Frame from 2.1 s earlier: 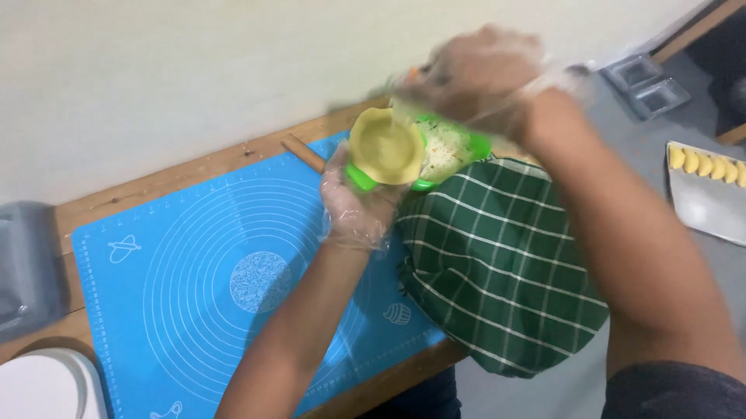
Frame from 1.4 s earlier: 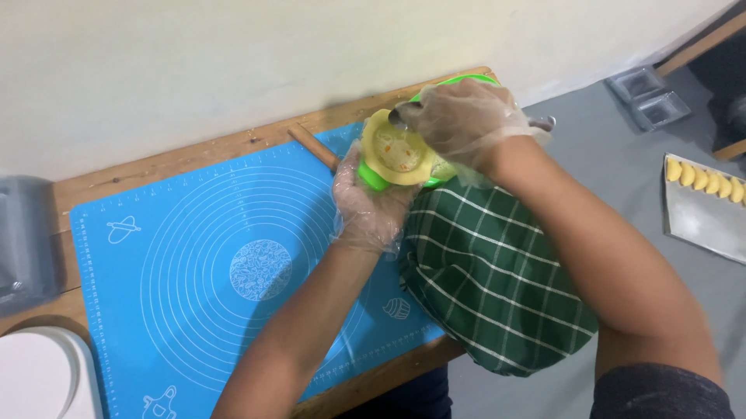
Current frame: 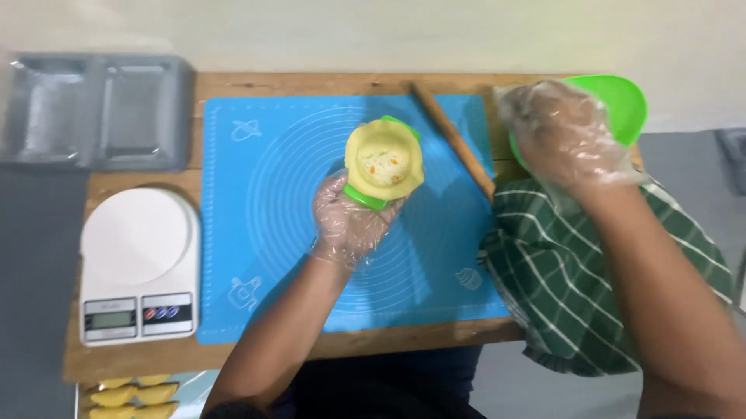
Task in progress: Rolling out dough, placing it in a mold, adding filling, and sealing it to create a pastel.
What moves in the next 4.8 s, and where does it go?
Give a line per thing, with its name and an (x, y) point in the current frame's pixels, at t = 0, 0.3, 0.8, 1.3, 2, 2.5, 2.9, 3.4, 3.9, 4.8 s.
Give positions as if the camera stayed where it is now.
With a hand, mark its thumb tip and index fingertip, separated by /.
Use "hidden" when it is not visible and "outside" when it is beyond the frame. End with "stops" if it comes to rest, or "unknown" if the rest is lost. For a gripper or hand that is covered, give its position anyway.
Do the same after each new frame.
green plastic pastel mold: (382, 165) (335, 173) (329, 168) (329, 158) (325, 156) (330, 158) (326, 156) stops
round yellow dough wrapper: (384, 159) (336, 169) (328, 165) (328, 156) (325, 152) (331, 156) (325, 153) stops
left hand: (344, 171)/(373, 152) (296, 191)/(324, 146) (299, 185)/(317, 145) (296, 177)/(313, 130) (297, 178)/(320, 137) (304, 178)/(322, 140) (300, 178)/(323, 146) stops
right hand: (518, 112)/(508, 119) (362, 171)/(357, 163) (352, 167)/(332, 153) (350, 152)/(343, 143) (343, 158)/(330, 121) (338, 160)/(337, 165) (331, 162)/(334, 165) (341, 176)/(325, 116) (347, 163)/(333, 156) (339, 175)/(329, 114)

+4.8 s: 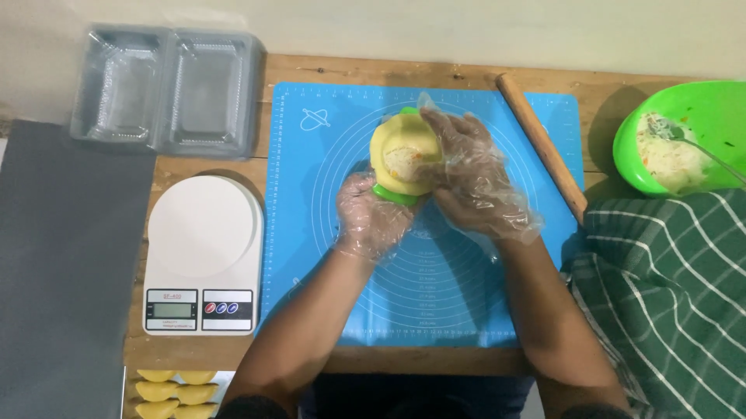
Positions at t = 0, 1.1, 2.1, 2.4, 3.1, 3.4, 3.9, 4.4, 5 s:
green plastic pastel mold: (404, 157) (409, 158) (410, 161) (408, 157) (406, 157) (403, 157) (405, 158) (409, 157) (421, 169)
round yellow dough wrapper: (404, 155) (410, 156) (406, 160) (406, 156) (406, 154) (403, 154) (402, 154) (409, 155) (422, 167)
left hand: (373, 181)/(401, 149) (373, 178)/(401, 145) (377, 176)/(402, 143) (378, 180)/(404, 153) (371, 180)/(395, 150) (374, 180)/(399, 150) (376, 184)/(395, 162) (370, 172)/(396, 149) (397, 150)/(407, 145)
right hand: (424, 180)/(420, 111) (437, 158)/(423, 124) (420, 180)/(403, 153) (429, 174)/(407, 164) (448, 183)/(424, 172) (432, 187)/(409, 174) (397, 184)/(408, 115) (450, 160)/(437, 113) (442, 137)/(445, 128)

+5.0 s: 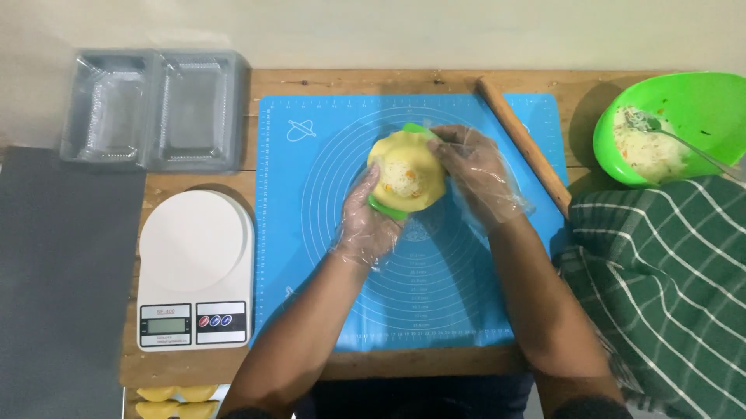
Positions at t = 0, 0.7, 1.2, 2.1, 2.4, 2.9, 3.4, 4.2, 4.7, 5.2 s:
green plastic pastel mold: (406, 172) (385, 174) (380, 158) (418, 183) (415, 178) (413, 183) (387, 200) (394, 194) (387, 195) (386, 196)
round yellow dough wrapper: (407, 171) (383, 175) (379, 158) (417, 183) (412, 179) (410, 184) hidden hidden hidden hidden
left hand: (380, 155)/(391, 150) (352, 152)/(370, 142) (343, 153)/(370, 138) (453, 206)/(417, 176) (430, 189)/(405, 166) (425, 186)/(405, 155) (379, 183)/(367, 175) (381, 183)/(370, 178) (371, 185)/(353, 173) (375, 182)/(369, 179)
right hand: (423, 140)/(427, 131) (393, 169)/(402, 147) (384, 192)/(395, 147) (459, 153)/(441, 161) (460, 151)/(441, 144) (432, 155)/(441, 165) (386, 175)/(403, 188) (376, 189)/(401, 196) (379, 179)/(401, 191) (375, 181)/(397, 192)

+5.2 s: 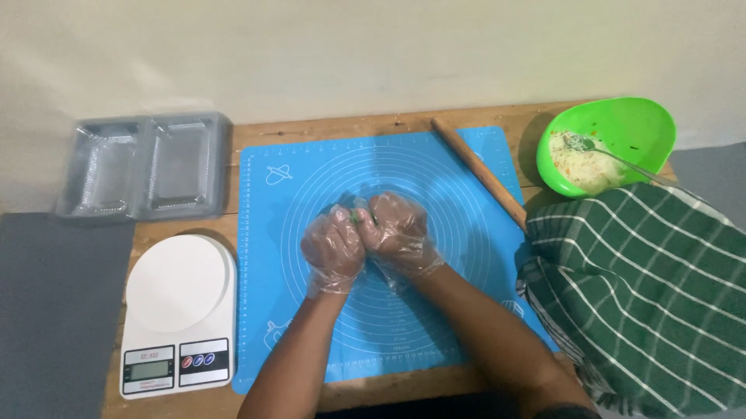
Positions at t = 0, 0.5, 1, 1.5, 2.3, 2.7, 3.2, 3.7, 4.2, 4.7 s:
green plastic pastel mold: (354, 223) (360, 227) (359, 223) (359, 226) (358, 224) (357, 224) (358, 221) (357, 222) (354, 226) (379, 186)
left hand: (344, 211)/(338, 209) (340, 204)/(334, 202) (342, 208)/(340, 204) (343, 203)/(332, 200) (340, 207)/(334, 198) (348, 205)/(333, 202) (343, 203)/(339, 202) (345, 201)/(334, 200) (333, 205)/(324, 200) (336, 193)/(335, 174)
right hand: (343, 210)/(364, 219) (350, 198)/(366, 211) (347, 205)/(367, 217) (358, 199)/(372, 213) (351, 204)/(368, 205) (346, 201)/(364, 200) (355, 205)/(371, 209) (355, 205)/(370, 206) (344, 204)/(360, 208) (418, 158)/(406, 173)

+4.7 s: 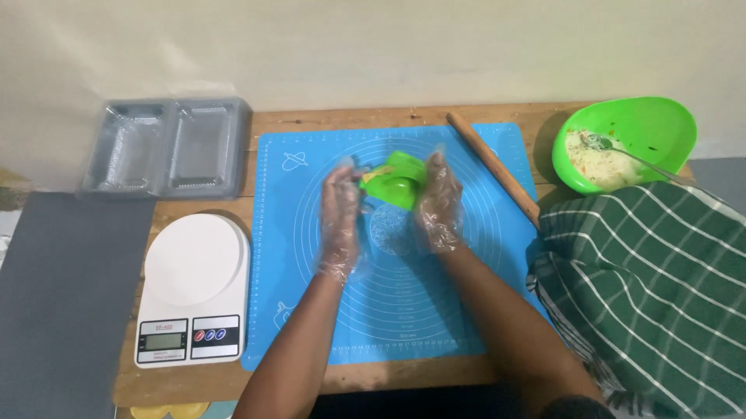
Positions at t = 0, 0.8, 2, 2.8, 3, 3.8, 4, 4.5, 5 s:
green plastic pastel mold: (394, 180) (395, 206) (349, 176) (355, 179) (396, 218) (432, 238) (422, 236) stops
green checkered cloth: (648, 291) (648, 291) (648, 291) (648, 291) (648, 291) (648, 291) (648, 291) (661, 294) (685, 304)
small scrap of excess dough: hidden hidden (391, 184) hidden hidden (533, 302) (564, 356) hidden hidden
left hand: (353, 182)/(352, 164) (400, 216)/(386, 178) (343, 186)/(342, 174) (351, 181)/(339, 164) (397, 218)/(378, 175) (439, 230)/(442, 203) (485, 270)/(484, 237) (602, 325)/(599, 329) (627, 393)/(631, 333)
right hand: (434, 153)/(420, 169) (397, 181)/(395, 173) (383, 194)/(378, 181) (422, 153)/(416, 151) (445, 152)/(445, 141) (525, 306)/(522, 271) (550, 358)/(545, 333) (565, 396)/(548, 364) (602, 350)/(583, 310)

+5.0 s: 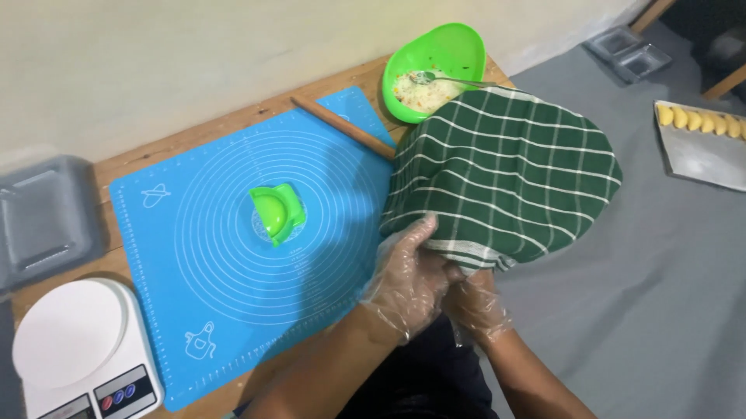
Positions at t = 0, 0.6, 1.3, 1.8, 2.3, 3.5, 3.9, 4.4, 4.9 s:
green plastic pastel mold: (277, 213) (277, 213) (277, 213) (277, 213) (277, 213) (265, 211) (252, 201) (284, 204) (279, 212)
green checkered cloth: (501, 180) (506, 181) (507, 179) (508, 178) (509, 192) (484, 189) stops
left hand: (454, 263)/(433, 216) (457, 226)/(454, 245) (449, 237)/(447, 244) (447, 237)/(449, 244) (444, 243)/(436, 248) (276, 217)/(243, 194) (265, 204)/(221, 185) (294, 197)/(269, 180) (281, 196)/(272, 203)
right hand: (458, 243)/(444, 219) (467, 246)/(481, 234) (522, 215)/(531, 199) (582, 198)/(597, 170) (543, 275)/(551, 252) (257, 207)/(286, 207) (252, 176)/(254, 159) (299, 160)/(304, 182) (278, 176)/(294, 197)

